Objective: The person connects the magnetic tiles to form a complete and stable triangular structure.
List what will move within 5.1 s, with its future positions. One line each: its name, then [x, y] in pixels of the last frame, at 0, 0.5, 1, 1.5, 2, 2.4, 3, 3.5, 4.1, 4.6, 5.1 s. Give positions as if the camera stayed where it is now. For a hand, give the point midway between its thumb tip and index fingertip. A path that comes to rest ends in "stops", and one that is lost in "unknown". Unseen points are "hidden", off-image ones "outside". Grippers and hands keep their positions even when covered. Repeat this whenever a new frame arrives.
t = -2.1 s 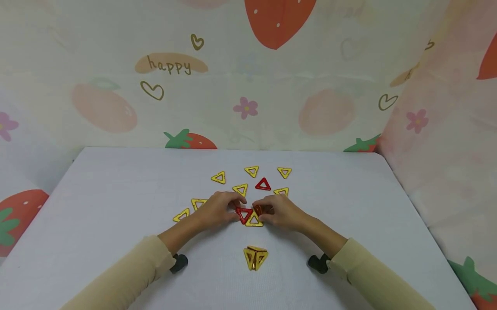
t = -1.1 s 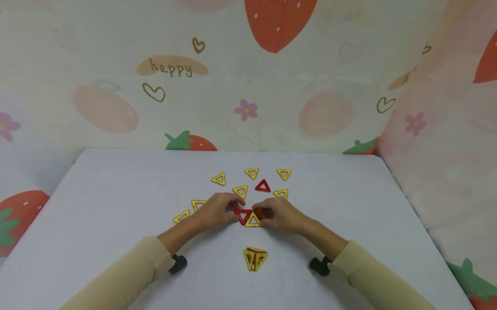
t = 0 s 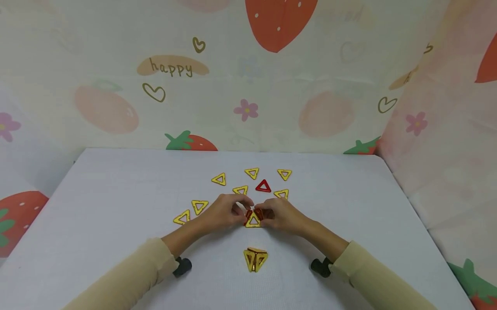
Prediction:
red and yellow triangle tile: hidden hidden hidden hidden hidden hidden [283, 222] [282, 222] [276, 221] [272, 220] [267, 220]
right hand: [253, 212] [254, 213] [254, 214] [255, 211] [255, 210] [257, 208] [277, 219] [278, 218] [272, 215] [268, 215] [265, 214]

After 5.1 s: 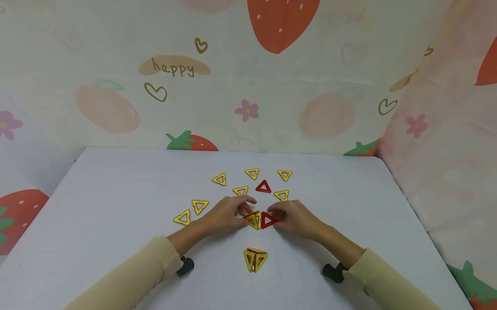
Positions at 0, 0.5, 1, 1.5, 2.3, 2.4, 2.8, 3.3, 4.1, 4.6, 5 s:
red and yellow triangle tile: [252, 219] [251, 219] [251, 219] [252, 219] [252, 219] [252, 219] [252, 219] [252, 219] [252, 220] [252, 226] [251, 229]
yellow triangle tile: [256, 222] [255, 223] [255, 223] [256, 222] [256, 222] [256, 222] [256, 222] [256, 223] [257, 224] [255, 230] [255, 235]
red and yellow triangle tile: [267, 220] [267, 220] [267, 220] [268, 219] [267, 218] [266, 218] [263, 219] [262, 219] [260, 220] [259, 226] [260, 231]
left hand: [251, 209] [251, 210] [250, 210] [251, 209] [250, 211] [250, 212] [250, 212] [250, 213] [251, 215] [250, 220] [249, 225]
right hand: [265, 215] [265, 215] [265, 214] [264, 214] [262, 210] [261, 209] [259, 214] [257, 214] [255, 213] [255, 219] [255, 223]

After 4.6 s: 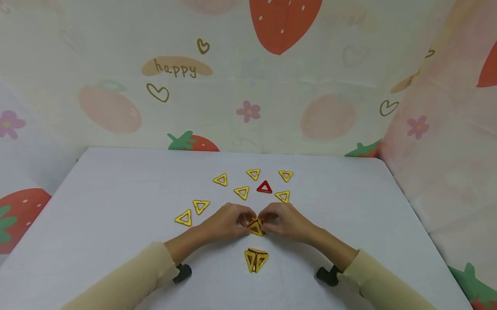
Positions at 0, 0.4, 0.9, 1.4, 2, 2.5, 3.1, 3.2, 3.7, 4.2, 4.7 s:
red triangle tile: [264, 187] [264, 187] [264, 187] [264, 187] [264, 187] [264, 187] [264, 187] [264, 187] [265, 190] [265, 195] [266, 198]
left hand: [251, 220] [250, 225] [249, 229] [248, 224] [244, 196] [253, 189] [259, 183] [260, 184] [260, 186] stops
right hand: [256, 219] [256, 224] [255, 228] [256, 226] [269, 198] [277, 194] stops

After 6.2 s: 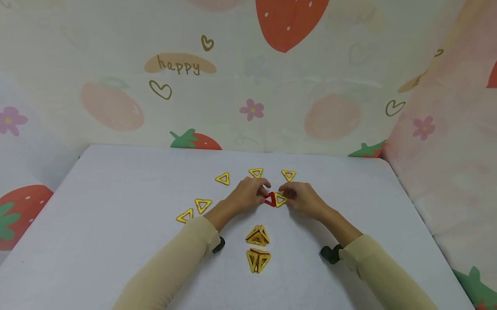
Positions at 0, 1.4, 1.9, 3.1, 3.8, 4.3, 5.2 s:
yellow triangle tile: hidden hidden hidden [244, 192] [249, 191] [255, 192] [259, 193]
left hand: [265, 191] [264, 191] [264, 191] [242, 185] [247, 184] [251, 184] [255, 183]

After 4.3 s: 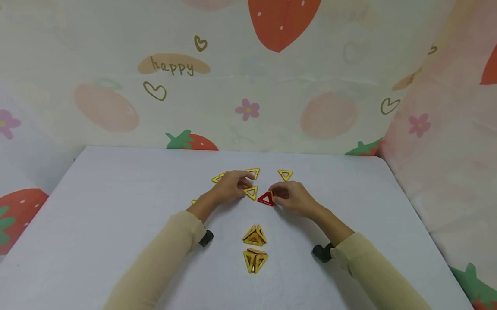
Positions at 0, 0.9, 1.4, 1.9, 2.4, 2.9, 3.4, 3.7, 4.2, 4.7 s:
yellow triangle tile: [252, 192] [256, 193] [257, 192] [258, 192] [258, 191] [258, 192] [259, 191] [261, 191] stops
left hand: [248, 184] [252, 183] [252, 183] [256, 185] [257, 186] [257, 186] [257, 185] [258, 185] [260, 191] [260, 192]

